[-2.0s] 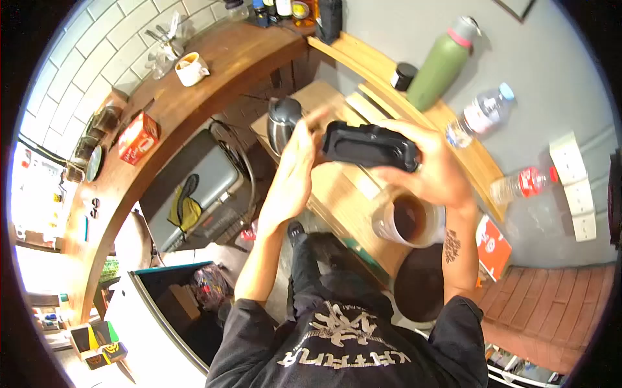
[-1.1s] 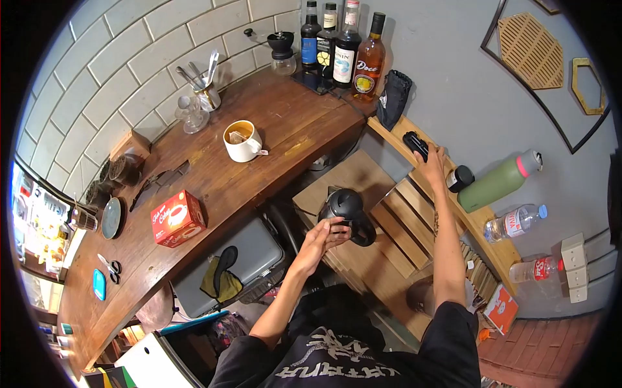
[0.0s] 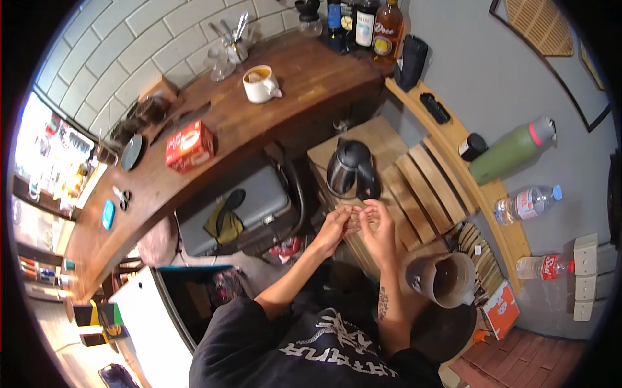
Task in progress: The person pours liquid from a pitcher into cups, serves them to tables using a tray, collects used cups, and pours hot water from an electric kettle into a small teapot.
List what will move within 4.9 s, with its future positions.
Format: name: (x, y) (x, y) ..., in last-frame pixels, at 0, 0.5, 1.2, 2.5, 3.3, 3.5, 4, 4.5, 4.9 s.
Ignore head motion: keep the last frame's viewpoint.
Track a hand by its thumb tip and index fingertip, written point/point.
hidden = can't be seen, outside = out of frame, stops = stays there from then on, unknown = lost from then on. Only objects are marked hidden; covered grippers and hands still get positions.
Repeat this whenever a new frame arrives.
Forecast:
left hand: (349, 209)/(359, 211) (324, 296)/(333, 302) outside outside outside outside outside outside outside
right hand: (361, 214)/(365, 203) (339, 295)/(337, 290) outside (185, 380)/(181, 381) (178, 373)/(171, 375) (174, 377)/(163, 379) outside outside outside

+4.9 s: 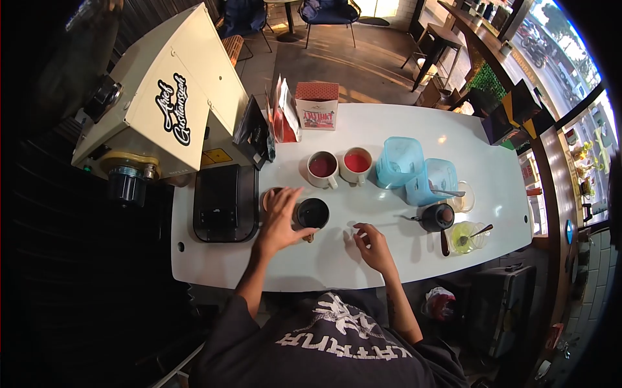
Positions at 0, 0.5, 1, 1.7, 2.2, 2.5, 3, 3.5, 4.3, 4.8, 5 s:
black mug with wooden handle: (312, 213) (313, 215) (329, 223) (351, 230) (394, 268) (446, 347) outside outside outside outside outside
brown ceramic mug: (273, 201) (283, 203) (297, 213) (315, 222) (313, 218) (313, 218) hidden hidden hidden hidden hidden
left hand: (313, 230)/(301, 188) (307, 231)/(302, 200) (324, 240)/(318, 210) (328, 246)/(318, 206) (347, 246)/(345, 233) (440, 315)/(444, 324) outside outside outside outside outside
right hand: (356, 237)/(356, 227) (318, 236)/(326, 196) (329, 242)/(340, 204) (347, 247)/(360, 212) (376, 281)/(404, 249) (426, 352)/(458, 336) outside outside outside outside outside

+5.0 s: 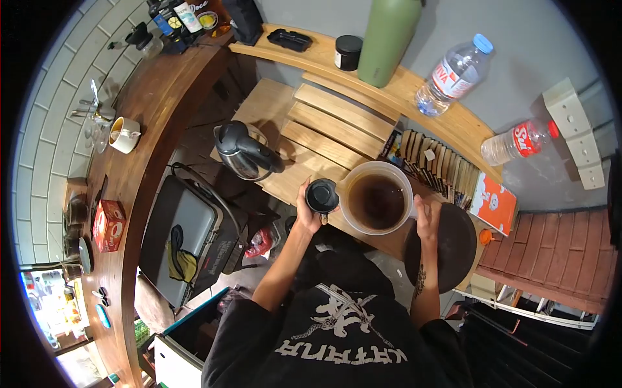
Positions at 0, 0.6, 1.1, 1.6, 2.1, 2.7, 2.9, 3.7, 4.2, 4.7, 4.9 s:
black mug with wooden handle: (322, 196) (303, 192) (295, 196) (295, 195) (295, 196) (298, 195) (299, 195) (325, 195) (327, 203) (347, 251) (369, 282)
translucent plastic pitcher: (376, 198) (353, 192) (339, 193) (334, 195) (334, 196) (337, 195) (339, 196) (387, 199) (401, 206) stops
left hand: (306, 180)/(327, 183) (285, 178)/(307, 180) (279, 182)/(299, 178) (280, 184)/(297, 183) (280, 184)/(298, 180) (285, 186)/(299, 182) (286, 185)/(300, 183) (310, 180)/(333, 181) (313, 184)/(339, 188) (340, 231)/(362, 239) (360, 256)/(378, 265)
right hand: (418, 196)/(417, 210) (385, 179)/(392, 196) (363, 181)/(370, 191) (358, 182)/(367, 192) (358, 184)/(368, 194) (363, 184)/(371, 193) (369, 186)/(376, 194) (431, 195)/(425, 208) (442, 207)/(433, 215) (387, 281)/(406, 266) (358, 302)/(396, 282)

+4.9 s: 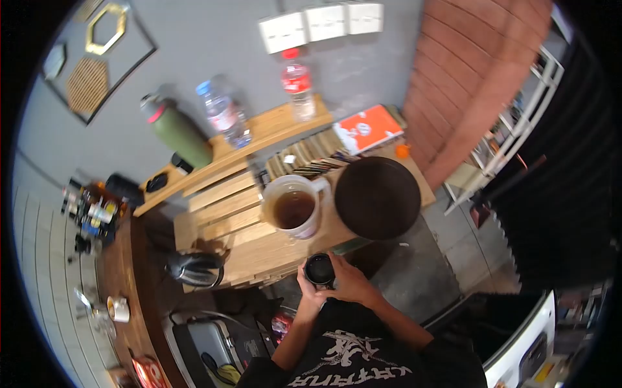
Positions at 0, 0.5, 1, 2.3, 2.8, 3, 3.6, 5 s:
black mug with wooden handle: (320, 271) (385, 226) (384, 185) (383, 192) (434, 212) (472, 219) (550, 237) (585, 302)
round dark serving tray: (377, 198) (377, 198) (377, 198) (381, 200) (426, 219) (464, 222) (544, 240) (582, 301)
left hand: (300, 262)/(317, 255) (364, 224)/(379, 221) (350, 225)/(347, 224) (343, 207)/(331, 199) (392, 198)/(386, 198) (438, 192)/(431, 193) (541, 207)/(541, 194) (591, 287)/(593, 289)
right hand: (321, 290)/(331, 252) (384, 241)/(395, 211) (383, 195)/(388, 172) (423, 193)/(424, 189) (471, 229)/(471, 231) (499, 245)/(500, 248) (556, 273)/(554, 277) (576, 320)/(574, 320)

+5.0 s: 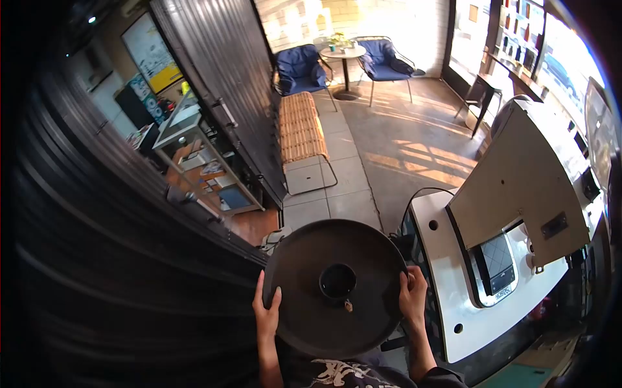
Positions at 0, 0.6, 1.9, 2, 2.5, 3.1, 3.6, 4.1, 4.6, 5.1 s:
black mug with wooden handle: (337, 281) (345, 151) (370, 55) (371, 53) (362, 41) (348, 35) (334, 44) (319, 46) (324, 47) (325, 50)
round dark serving tray: (336, 287) (340, 147) (368, 52) (368, 50) (359, 39) (347, 32) (334, 41) (323, 44) (327, 44) (329, 47)
small teal cup: (332, 48) (332, 48) (332, 48) (332, 48) (332, 48) (332, 48) (332, 48) (332, 48) (338, 46) (353, 47)
left hand: (280, 289)/(264, 270) (303, 143)/(296, 133) (346, 53)/(342, 55) (347, 51)/(347, 54) (341, 41)/(342, 44) (331, 38)/(332, 40) (318, 41)/(316, 46) (312, 41)/(311, 46) (318, 41)/(317, 48) (318, 44)/(317, 50)
right hand: (403, 273)/(402, 272) (393, 162)/(394, 163) (394, 54)/(394, 56) (394, 53)/(394, 54) (380, 40)/(381, 41) (362, 31)/(363, 33) (350, 29)/(349, 32) (334, 47)/(333, 43) (338, 47)/(338, 44) (352, 48)/(354, 45)

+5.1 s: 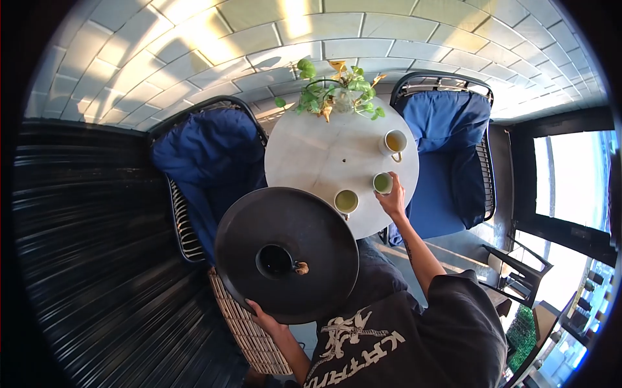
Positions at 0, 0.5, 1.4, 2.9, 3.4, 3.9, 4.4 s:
black mug with wooden handle: (274, 262) (279, 248) (283, 168) (300, 160) (300, 160) hidden hidden
round dark serving tray: (287, 255) (288, 247) (274, 277) (299, 240) (430, 287) (462, 338) (494, 329)
small teal cup: (383, 183) (370, 188) (370, 188) (408, 200) (497, 338) (483, 371) (512, 352)
left hand: (249, 300)/(250, 294) (250, 294)/(256, 289) (252, 319)/(261, 314) (239, 256)/(241, 254) (402, 262)/(397, 260) (466, 322)/(457, 314) (504, 310)/(498, 307)
right hand: (377, 191)/(388, 173) (348, 201)/(351, 173) (291, 184)/(274, 153) (391, 203)/(407, 186) (469, 320)/(485, 315) (469, 359)/(478, 358) (501, 343)/(506, 342)

